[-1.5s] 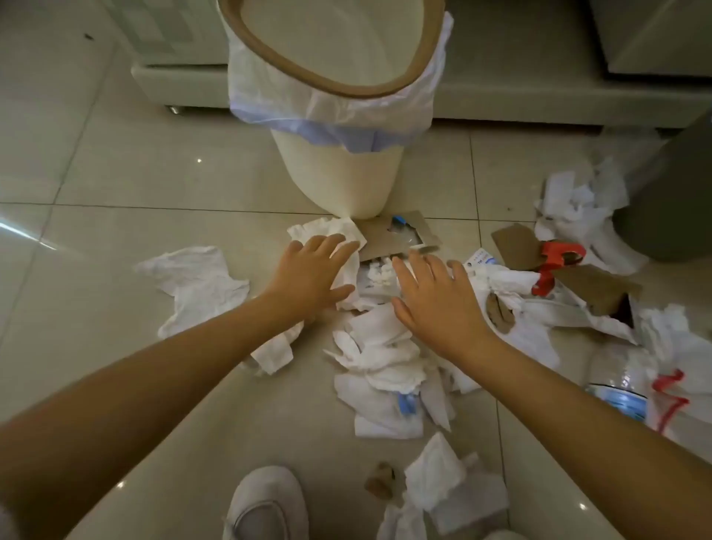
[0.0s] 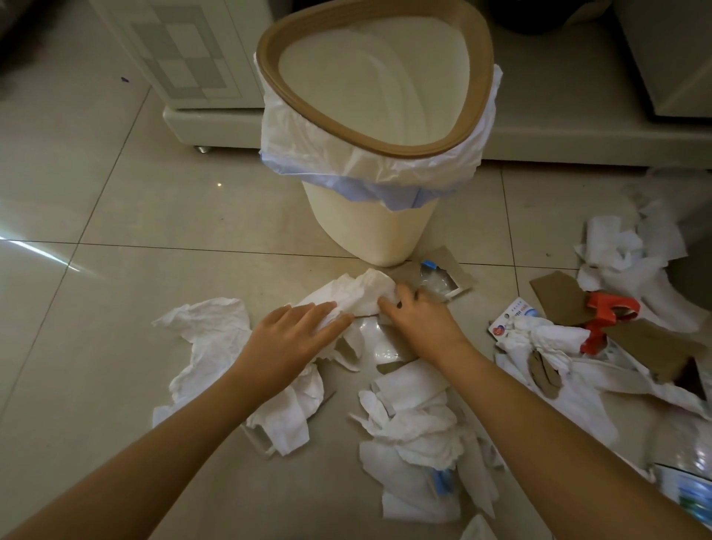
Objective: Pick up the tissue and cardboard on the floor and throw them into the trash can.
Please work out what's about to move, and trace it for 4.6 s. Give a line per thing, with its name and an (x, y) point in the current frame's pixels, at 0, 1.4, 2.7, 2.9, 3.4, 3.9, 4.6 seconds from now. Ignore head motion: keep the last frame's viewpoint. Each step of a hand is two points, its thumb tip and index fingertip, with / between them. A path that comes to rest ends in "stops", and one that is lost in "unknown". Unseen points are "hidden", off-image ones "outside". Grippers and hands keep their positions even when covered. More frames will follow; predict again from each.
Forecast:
crumpled tissue with cardboard scrap: (356, 295) (408, 93) (374, 64) (431, 65) hidden hidden hidden
small crumpled white tissue: (551, 337) (551, 337) (551, 337) (551, 337) (551, 337) (551, 337) (558, 350)
left hand: (309, 346)/(342, 311) (354, 90)/outside (338, 98)/(362, 42) (411, 82)/(416, 22) (462, 298)/(498, 248) (520, 365)/(554, 303) (558, 373)/(547, 353)
right hand: (409, 323)/(392, 305) (485, 168)/(477, 127) (436, 158)/(423, 133) (465, 169)/(452, 140) (543, 302)/(543, 256) (562, 377)/(574, 354) (575, 375)/(587, 349)

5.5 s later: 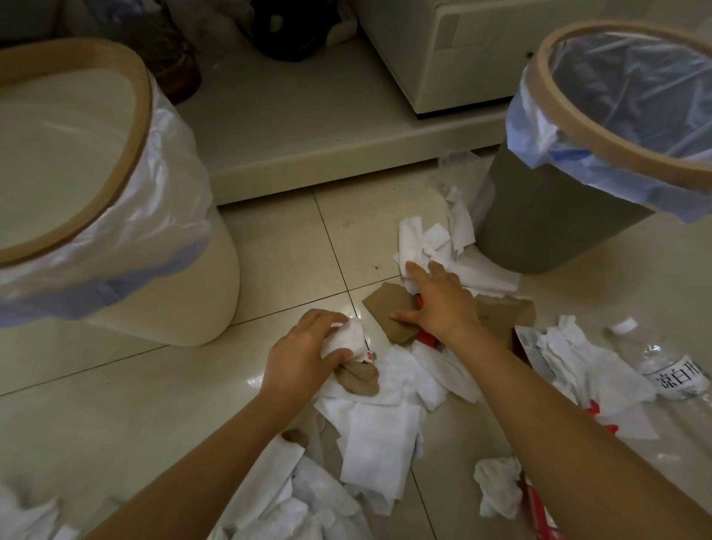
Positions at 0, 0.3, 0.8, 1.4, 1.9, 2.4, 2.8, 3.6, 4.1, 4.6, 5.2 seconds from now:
small crumpled white tissue: (346, 338) (343, 350) (318, 363) (301, 374) (259, 349) outside hidden hidden hidden hidden hidden
bunch of white tissue sheets: (423, 245) (395, 276) (374, 282) (349, 342) (330, 359) (162, 247) outside hidden hidden hidden hidden
small brown cardboard piece: (389, 310) (378, 335) (368, 346) (371, 378) hidden hidden hidden hidden hidden hidden hidden
red tape strip: (425, 332) (409, 324) hidden hidden (392, 383) (372, 347) stops
clear plastic wrapper with tissue: (463, 187) (463, 187) (463, 187) (463, 187) (463, 187) (463, 187) (463, 187) (463, 187) (463, 187) (463, 187) (451, 204)
left hand: (351, 351)/(347, 321) (341, 355)/(340, 323) (281, 396)/(310, 361) (278, 404)/(303, 374) (224, 390)/(264, 342) outside outside (87, 253)/(64, 170) (344, 340)/(342, 268) (401, 320)/(399, 273) (393, 306)/(389, 258)
right hand: (391, 314)/(409, 263) (384, 336)/(388, 291) (373, 364)/(381, 289) (381, 353)/(360, 323) (362, 343)/(340, 331) (186, 253)/(141, 182) outside (170, 275)/(163, 193) (393, 338)/(405, 280) (436, 276)/(447, 238) (440, 247)/(452, 224)

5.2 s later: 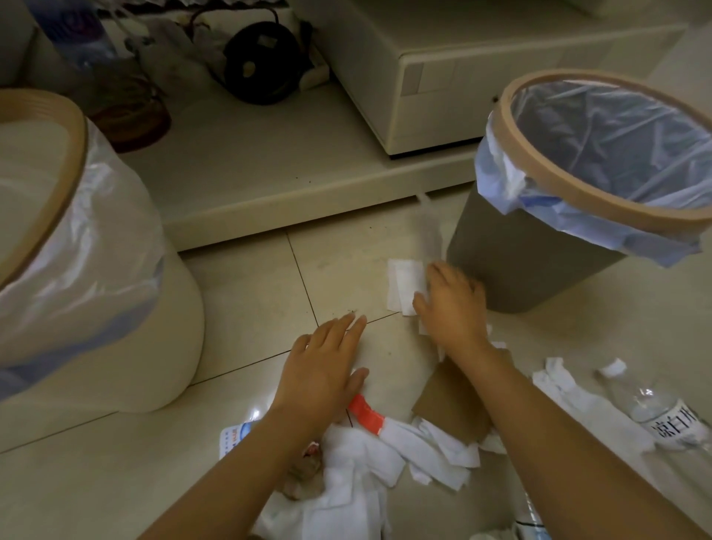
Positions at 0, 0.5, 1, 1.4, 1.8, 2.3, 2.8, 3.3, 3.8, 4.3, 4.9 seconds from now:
clear plastic wrapper with tissue: (427, 245) (392, 271) (366, 285) (420, 314) (409, 323) (323, 315) outside outside hidden hidden hidden
printed carton piece with tissue: (236, 439) (236, 439) (236, 439) (236, 439) (236, 439) (236, 439) (236, 439) (236, 439) (236, 439) (236, 439) outside
left hand: (369, 358)/(363, 305) (355, 365)/(349, 313) (334, 393)/(334, 346) (347, 385)/(347, 342) (336, 382)/(335, 345) (265, 402)/(270, 329) outside outside (177, 437)/(174, 350) (310, 518)/(295, 421) (307, 508)/(292, 458)
right hand: (419, 290)/(430, 264) (391, 286)/(414, 262) (391, 298)/(385, 276) (450, 304)/(451, 308) (432, 331)/(440, 292) (372, 328)/(352, 312) (94, 193)/(31, 127) outside (276, 422)/(243, 362) (353, 538)/(339, 431) outside/(359, 434)

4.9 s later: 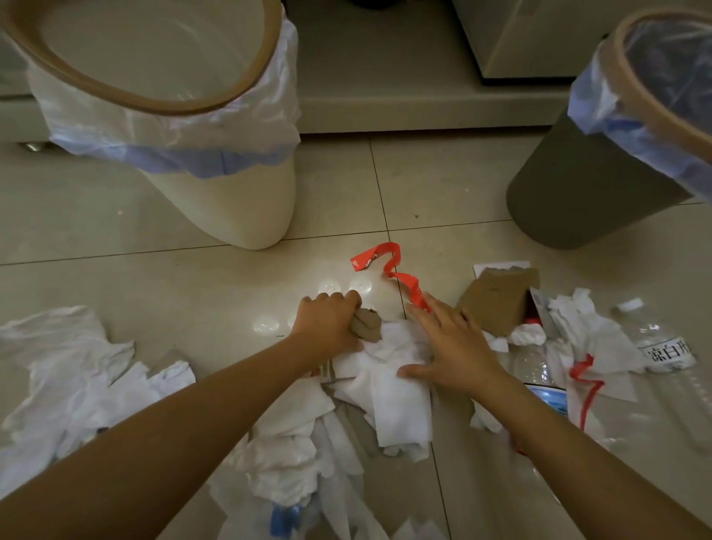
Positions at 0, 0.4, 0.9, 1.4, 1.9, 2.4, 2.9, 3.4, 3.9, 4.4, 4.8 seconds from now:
red tape strip: (392, 268) (392, 268) (392, 268) (392, 268) (392, 268) (392, 268) (392, 268) (392, 268) (392, 268) (392, 268) (393, 254)
rounded brown cardboard scrap: (366, 324) (347, 289) (355, 254) (355, 254) (355, 254) (355, 254) (355, 254) (355, 254) (355, 254) (362, 253) (351, 261)
printed carton piece with tissue: (326, 362) (329, 331) (341, 327) (288, 293) (231, 190) outside (145, 51) (168, 96) stops
wide folded white tissue: (397, 395) (390, 352) (390, 347) (359, 351) (313, 222) outside (203, 90) stops
gray cardboard with printed edge: hidden hidden hidden (312, 328) (312, 328) (312, 328) (312, 328) (312, 328) (330, 338) (337, 287) (341, 292)
torn gray cardboard piece: hidden (354, 389) (354, 389) (354, 389) (354, 389) (354, 389) (354, 389) (354, 389) (372, 360) (372, 353) (397, 294)
left hand: (362, 337)/(354, 305) (345, 296)/(332, 293) (341, 319)/(342, 297) (282, 288)/(288, 264) (203, 184)/(200, 119) outside (132, 23)/outside (342, 280)/(356, 225) (332, 332)/(362, 302) (343, 275)/(369, 250) (349, 275)/(361, 247)
right hand: (396, 370)/(409, 298) (384, 369)/(404, 306) (392, 355)/(403, 302) (384, 340)/(371, 318) (338, 237)/(332, 207) outside (194, 73)/(175, 18) (396, 291)/(383, 264) (373, 377)/(377, 328) (366, 363)/(386, 315) (397, 296)/(410, 272)

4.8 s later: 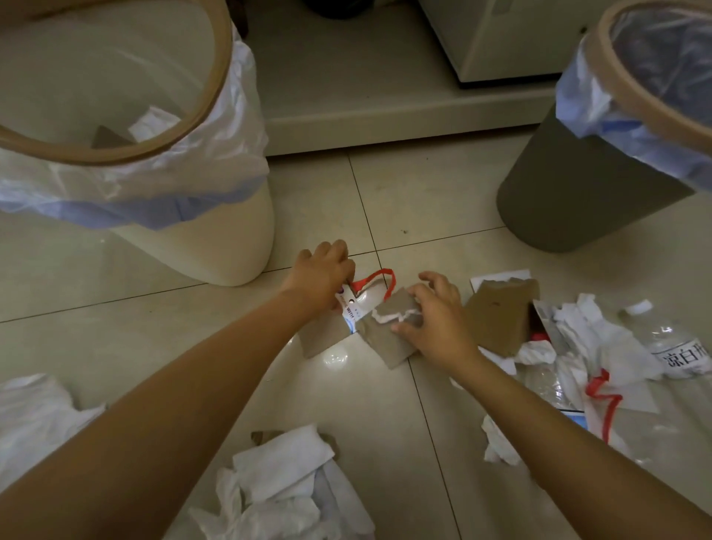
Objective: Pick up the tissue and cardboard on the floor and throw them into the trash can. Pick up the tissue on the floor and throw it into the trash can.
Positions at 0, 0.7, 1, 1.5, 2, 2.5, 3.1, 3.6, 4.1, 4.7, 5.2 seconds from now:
red tape strip: (384, 278) (378, 289) (485, 283) (486, 295) (458, 258) (409, 209) outside outside (122, 142) stops
rounded brown cardboard scrap: (339, 289) (319, 304) hidden hidden hidden hidden hidden hidden hidden hidden hidden
gray cardboard with printed edge: (332, 324) (309, 353) (330, 349) (357, 350) (343, 340) (292, 301) (46, 22) (1, 117) hidden hidden hidden
torn gray cardboard piece: (392, 328) (390, 327) (496, 328) (500, 337) (502, 318) (492, 357) hidden hidden hidden hidden hidden
large brown cardboard piece: (501, 315) (501, 315) (501, 315) (521, 294) (492, 251) (462, 192) hidden outside hidden hidden hidden
white tissue strips: (470, 370) (470, 370) (470, 370) (470, 370) (486, 367) (471, 332) (471, 332) (471, 332) (471, 332) (471, 332) (466, 337)
left hand: (338, 304)/(349, 272) (324, 333)/(328, 290) (345, 327)/(346, 304) (370, 324)/(373, 306) (351, 320)/(357, 302) (290, 277)/(302, 250) outside outside (182, 205)/(95, 66) (518, 408)/(519, 316) (481, 372)/(483, 329)
right hand: (392, 323)/(404, 295) (392, 315)/(397, 281) (489, 311)/(494, 297) (489, 320)/(508, 314) (476, 290)/(512, 251) (444, 259)/(478, 199) (194, 20)/outside outside (206, 181)/(201, 86) (670, 505)/(696, 431) (606, 504)/(631, 444)

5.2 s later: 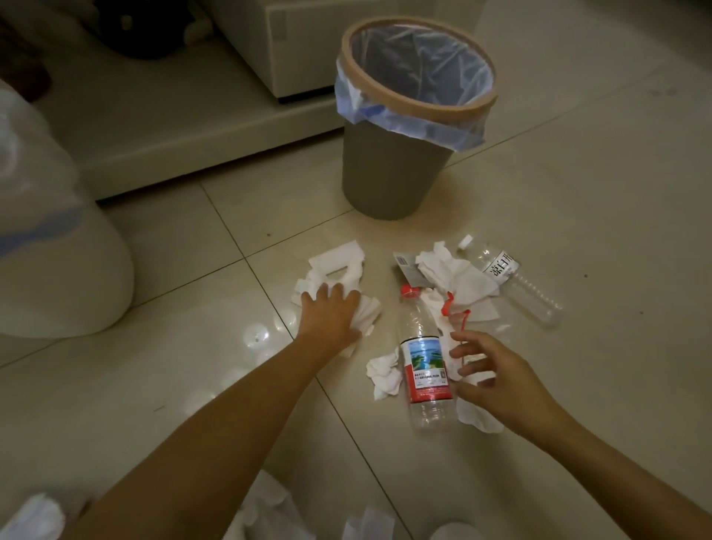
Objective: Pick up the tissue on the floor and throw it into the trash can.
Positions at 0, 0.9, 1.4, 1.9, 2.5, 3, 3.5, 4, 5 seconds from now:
white tissue strips: (339, 306) (235, 305) (241, 326) (225, 327) outside outside outside outside hidden
narrow folded white tissue: (336, 258) (336, 258) (332, 284) (300, 309) (99, 164) outside hidden hidden hidden
left hand: (358, 331)/(352, 295) (219, 317)/(223, 304) (220, 337)/(231, 335) (203, 348)/(215, 341) outside outside outside outside (333, 302)/(333, 248)
right hand: (447, 387)/(449, 335) (317, 307)/(316, 260) (356, 315)/(322, 283) (332, 312)/(303, 302) (100, 194)/(72, 182) outside outside outside (392, 314)/(388, 273)

